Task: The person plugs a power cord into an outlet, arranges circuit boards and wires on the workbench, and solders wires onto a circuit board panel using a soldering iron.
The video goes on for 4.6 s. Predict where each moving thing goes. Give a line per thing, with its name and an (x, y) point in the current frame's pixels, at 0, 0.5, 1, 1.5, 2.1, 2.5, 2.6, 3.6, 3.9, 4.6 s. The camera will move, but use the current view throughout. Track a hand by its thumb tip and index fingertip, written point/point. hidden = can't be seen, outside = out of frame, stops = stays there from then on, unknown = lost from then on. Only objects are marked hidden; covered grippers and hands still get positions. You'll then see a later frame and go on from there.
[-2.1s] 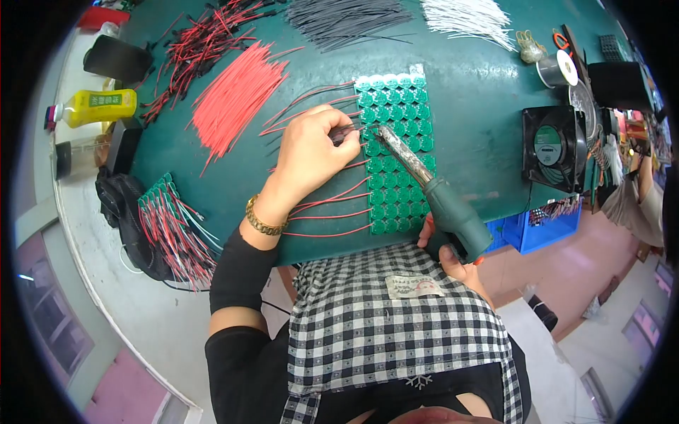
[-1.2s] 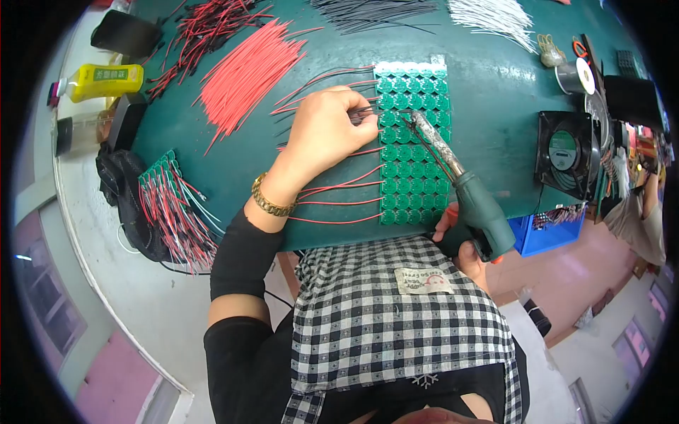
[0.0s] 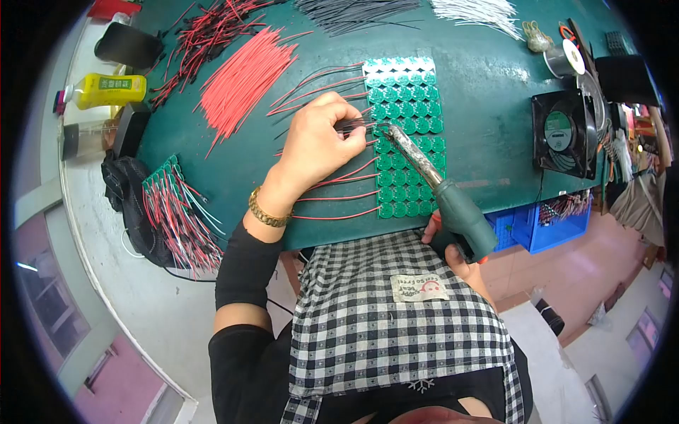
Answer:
green soldering gun: (448, 196) (445, 194) (501, 212) (462, 210) (445, 205) (454, 208) (458, 207) (447, 217) (442, 214) (461, 213)
bunch of black wires: (347, 126) (348, 126) (347, 124) (331, 139) (344, 147) (343, 147) (344, 148) (342, 166) (342, 162) (337, 157)
left hand: (357, 128)/(355, 123) (358, 129)/(354, 123) (357, 130)/(353, 123) (350, 138)/(349, 130) (351, 150)/(352, 143) (349, 150)/(350, 144) (349, 150)/(350, 144) (355, 160)/(352, 158) (354, 161)/(351, 159) (347, 155)/(344, 153)
right hand: (442, 251)/(434, 211) (438, 249)/(431, 213) (459, 252)/(468, 211) (439, 246)/(445, 219) (427, 240)/(428, 231) (432, 243)/(433, 228) (435, 244)/(438, 223) (431, 252)/(432, 236) (443, 256)/(432, 237) (436, 249)/(443, 224)

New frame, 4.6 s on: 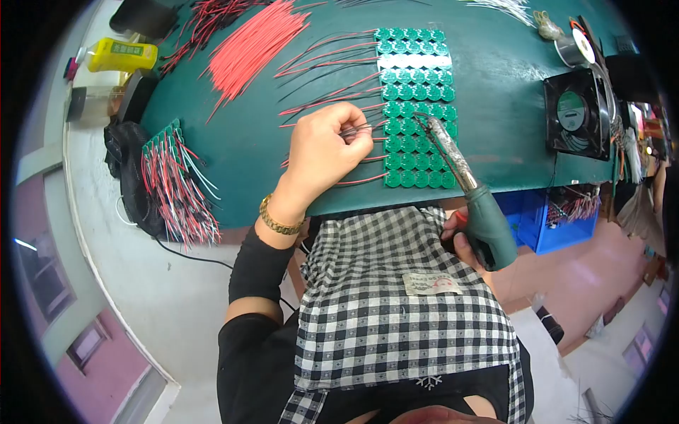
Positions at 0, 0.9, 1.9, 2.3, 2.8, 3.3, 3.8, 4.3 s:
green soldering gun: (478, 198) (459, 210) (480, 214) (465, 224) (463, 223) (460, 222) (479, 223) (475, 227)
bunch of black wires: (351, 131) (354, 142) (354, 131) (352, 167) stops
left hand: (362, 130)/(359, 128) (366, 147)/(360, 140) (356, 130)/(353, 125) (364, 161)/(360, 162) stops
right hand: (451, 237)/(459, 209) (447, 239)/(444, 222) (449, 247)/(451, 227) (443, 248)/(444, 231) (443, 251)/(444, 236) (442, 252)/(446, 234) (457, 230)/(445, 239) (444, 252)/(450, 241)

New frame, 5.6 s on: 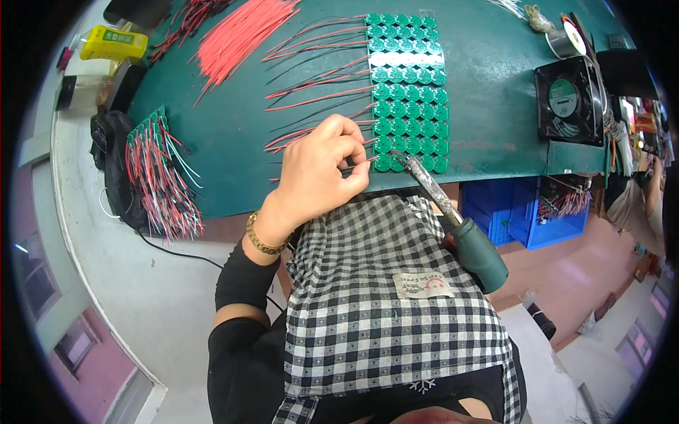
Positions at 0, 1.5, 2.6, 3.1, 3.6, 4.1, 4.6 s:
green soldering gun: (465, 230) (506, 190) (515, 203) (524, 127) (441, 91) (428, 84) (425, 87)
bunch of white wires: hidden outside outside (297, 19) (315, 31) stops
left hand: (360, 164)/(352, 161) (482, 3)/outside (454, 36)/(450, 31) (300, 23)/(298, 18) (322, 34)/(321, 31) stops
right hand: (440, 244)/(445, 231) (485, 216)/(489, 193) (485, 230)/(491, 207) (500, 173)/(495, 143) (419, 148)/(422, 118) (409, 133)/(409, 128) (403, 140)/(412, 118)

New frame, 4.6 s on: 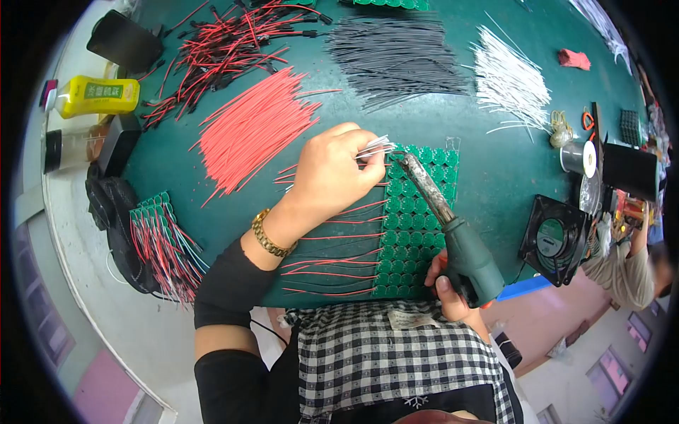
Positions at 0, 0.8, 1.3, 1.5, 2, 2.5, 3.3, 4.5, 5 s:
green soldering gun: (456, 230) (474, 233) (478, 233) (481, 234) (460, 243) (452, 244) (478, 251) (449, 256) (469, 267)
bunch of white wires: (371, 148) (371, 148) (371, 147) (369, 151) (373, 162) (374, 160) (372, 161) (371, 182) (368, 181)
left hand: (378, 153)/(376, 145) (379, 155)/(375, 147) (378, 154)/(374, 146) (378, 158)/(377, 147) (375, 173)/(377, 165) (375, 171)/(376, 164) (376, 171)/(374, 166) (376, 190)/(372, 186) (374, 189)/(370, 182)
right hand: (432, 282)/(438, 251) (443, 284)/(450, 248) (449, 285)/(455, 249) (450, 287)/(456, 251) (437, 290)/(438, 271) (430, 288)/(431, 281) (447, 300)/(455, 262) (426, 301)/(432, 277) (436, 310)/(444, 276)

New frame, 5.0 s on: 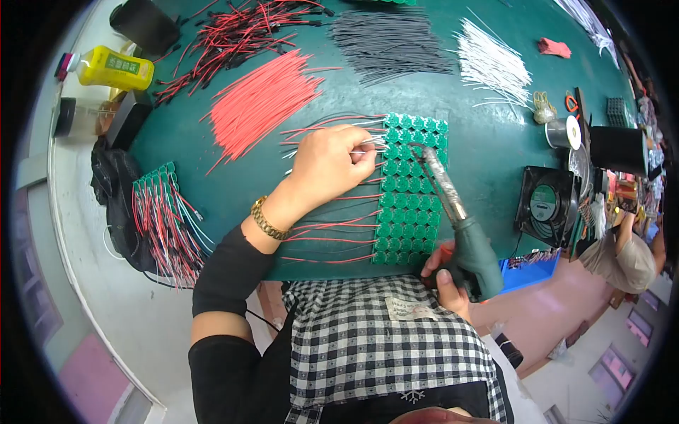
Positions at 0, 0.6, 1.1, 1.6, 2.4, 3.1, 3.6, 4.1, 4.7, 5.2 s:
green soldering gun: (466, 228) (464, 229) (445, 245) (444, 245) (429, 242) (461, 251) (455, 254) (439, 241) (441, 240) (450, 243)
bunch of white wires: (363, 145) (365, 144) (368, 165) (366, 164) (366, 162) (366, 162) (349, 148) (363, 165) stops
left hand: (368, 153)/(365, 147) (370, 149)/(365, 143) (370, 169)/(370, 164) (375, 169)/(377, 161) (372, 169)/(372, 164) (372, 170)/(372, 164) (358, 157)/(358, 150) (371, 173)/(370, 168) stops
right hand: (436, 273)/(442, 240) (438, 277)/(444, 242) (421, 284)/(425, 257) (419, 282)/(422, 258) (407, 281)/(410, 268) (429, 287)/(434, 261) (429, 288)/(436, 261) (414, 283)/(420, 255) (414, 281)/(419, 253) (423, 281)/(430, 255)

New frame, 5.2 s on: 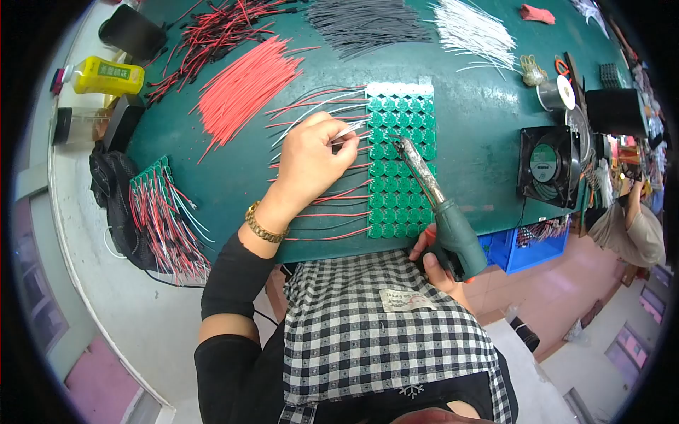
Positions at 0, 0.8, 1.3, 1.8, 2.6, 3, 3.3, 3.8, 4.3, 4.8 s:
green soldering gun: (447, 212) (450, 216) (450, 222) (445, 222) (434, 224) (446, 222) (445, 223) (454, 238) (439, 236) (433, 236)
bunch of white wires: (344, 132) (327, 118) (341, 143) (341, 149) (345, 150) (346, 150) (346, 149) (353, 154) (347, 166) (349, 165)
left hand: (353, 141)/(350, 138) (329, 125)/(332, 112) (343, 146)/(342, 138) (350, 154)/(348, 150) (351, 156)/(351, 153) (353, 158)/(350, 153) (352, 157)/(351, 152) (347, 159)/(350, 153) (354, 172)/(350, 168) (355, 171)/(353, 166)
right hand: (422, 255)/(427, 227) (425, 260)/(430, 228) (426, 267)/(429, 233) (424, 269)/(425, 238) (414, 264)/(414, 248) (422, 266)/(426, 234) (423, 267)/(427, 235) (432, 276)/(436, 247) (421, 275)/(419, 262) (416, 275)/(416, 260)

